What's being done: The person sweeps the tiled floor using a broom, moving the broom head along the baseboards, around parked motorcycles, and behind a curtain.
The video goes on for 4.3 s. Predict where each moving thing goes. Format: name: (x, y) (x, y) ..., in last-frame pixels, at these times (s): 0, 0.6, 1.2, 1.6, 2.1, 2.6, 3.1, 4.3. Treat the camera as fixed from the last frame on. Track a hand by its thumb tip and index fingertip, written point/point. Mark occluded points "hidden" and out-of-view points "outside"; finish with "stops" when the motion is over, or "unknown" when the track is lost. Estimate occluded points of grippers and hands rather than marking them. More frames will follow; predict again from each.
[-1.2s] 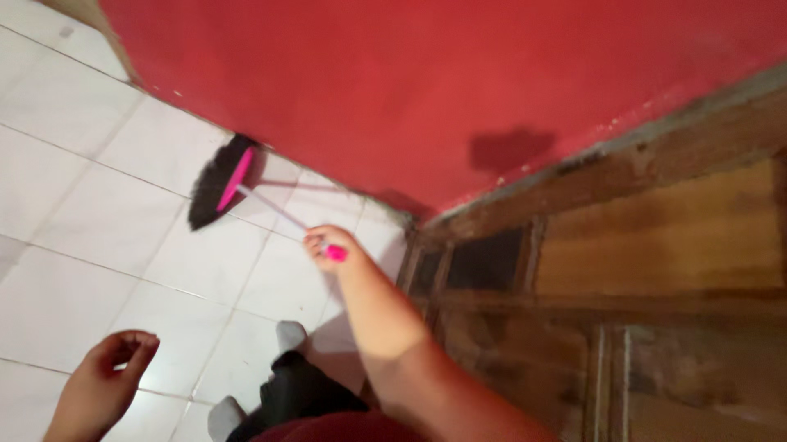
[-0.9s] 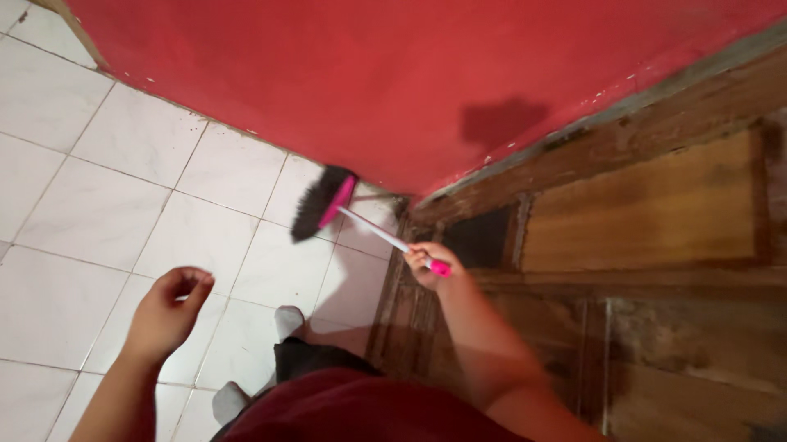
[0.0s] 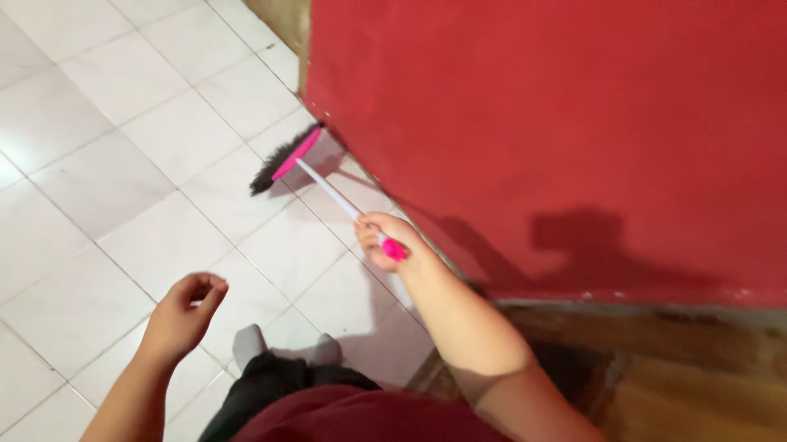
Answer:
pink broom with black bristles and white handle: (321, 183) (348, 184) (447, 313) (444, 296) (273, 204) (58, 142) (33, 53) outside
left hand: (223, 286)/(221, 288) (222, 271)/(219, 273) (349, 266)/(345, 265) (310, 258)/(306, 257) (151, 232)/(154, 233) (113, 167)/(98, 152) (105, 64)/(111, 92) outside
right hand: (361, 219)/(360, 223) (382, 217)/(384, 220) (475, 352)/(474, 357) (476, 341)/(477, 346) (321, 217)/(321, 220) (136, 95)/(151, 108) outside outside

